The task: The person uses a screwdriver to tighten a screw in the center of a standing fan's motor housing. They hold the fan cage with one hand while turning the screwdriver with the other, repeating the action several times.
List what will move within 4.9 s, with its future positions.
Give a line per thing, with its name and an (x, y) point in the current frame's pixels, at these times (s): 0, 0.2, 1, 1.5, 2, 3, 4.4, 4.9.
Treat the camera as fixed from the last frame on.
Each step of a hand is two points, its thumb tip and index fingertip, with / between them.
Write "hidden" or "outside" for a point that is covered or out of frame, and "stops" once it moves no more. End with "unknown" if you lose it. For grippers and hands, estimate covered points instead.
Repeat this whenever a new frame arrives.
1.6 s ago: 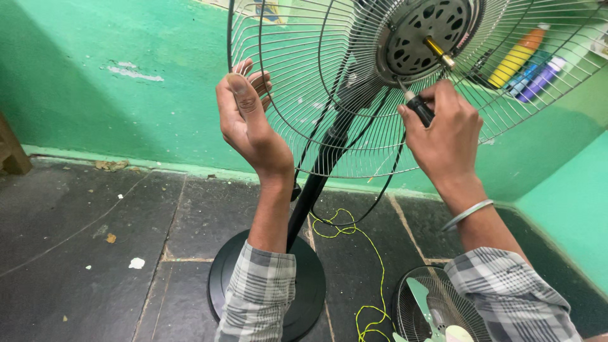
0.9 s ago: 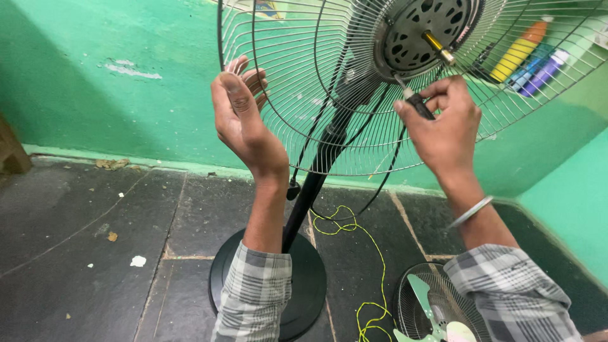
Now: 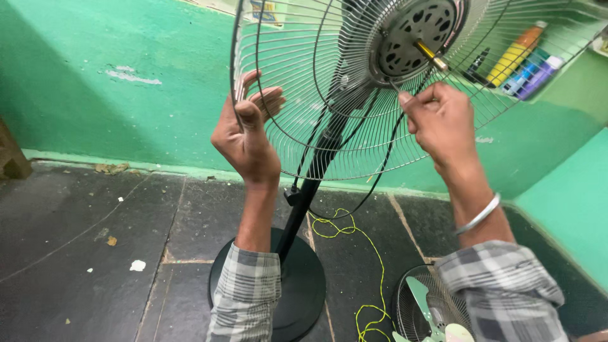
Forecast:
left hand: (243, 105)/(254, 73) (240, 102)/(251, 72) (247, 105)/(254, 76) (248, 105)/(258, 77) (250, 110)/(256, 79) (247, 107)/(258, 79) (246, 111)/(253, 81) (253, 96)/(253, 78)
right hand: (402, 98)/(413, 112) (404, 95)/(415, 108) (403, 94)/(407, 98) (397, 112)/(419, 113) (400, 98)/(420, 111) (396, 111)/(414, 101) (401, 97)/(405, 99) (392, 114)/(406, 110)

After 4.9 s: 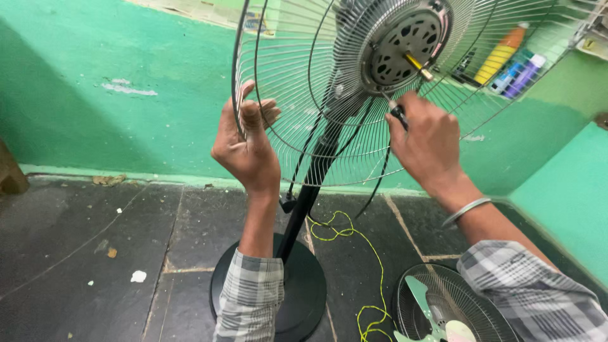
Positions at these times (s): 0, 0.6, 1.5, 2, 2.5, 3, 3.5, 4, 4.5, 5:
small black-handled screwdriver: (396, 110) (403, 105) (457, 89) (461, 84) (463, 87) (462, 84) (464, 78) stops
black standing fan with wire cage: (385, 60) (385, 58) (395, 55) stops
right hand: (387, 114)/(400, 109) (386, 105)/(404, 102) (444, 93)/(458, 78) (451, 79)/(456, 75) (451, 85)/(458, 73) (449, 83)/(458, 72) (448, 82)/(462, 69) (446, 82)/(462, 73) (445, 78)/(459, 75) (446, 81)/(468, 79)

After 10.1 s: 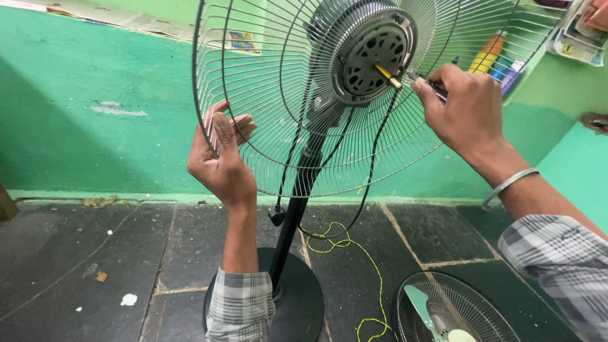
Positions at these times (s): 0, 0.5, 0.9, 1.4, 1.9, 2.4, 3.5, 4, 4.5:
right hand: (412, 86)/(430, 86) (414, 81)/(433, 88) (414, 85)/(432, 85) (415, 83)/(433, 88) (416, 88)/(437, 84) (417, 89)/(439, 80) (421, 93)/(443, 78) (415, 86)/(440, 82) (413, 84)/(437, 83)

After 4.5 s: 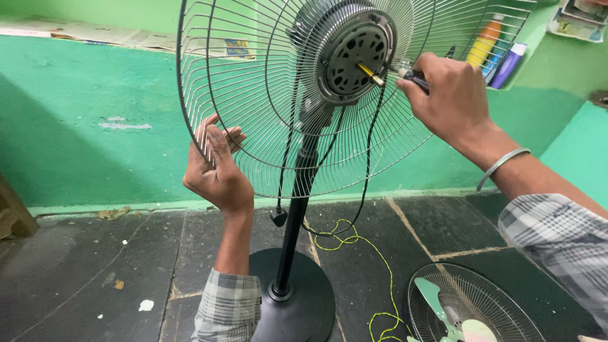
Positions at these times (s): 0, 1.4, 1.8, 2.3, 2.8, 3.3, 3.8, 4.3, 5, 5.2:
left hand: (210, 126)/(216, 114) (215, 129)/(219, 115) (211, 129)/(219, 114) (215, 135)/(221, 115) (214, 137)/(220, 116) (215, 137)/(222, 118) (211, 132)/(219, 114) (211, 133)/(222, 115) stops
right hand: (397, 80)/(421, 77) (395, 81)/(414, 79) (398, 94)/(416, 83) (397, 82)/(417, 75) (396, 87)/(414, 76) (394, 81)/(411, 70) (403, 88)/(409, 74) (403, 91)/(414, 80) (403, 88)/(415, 81) (404, 82)/(417, 78)

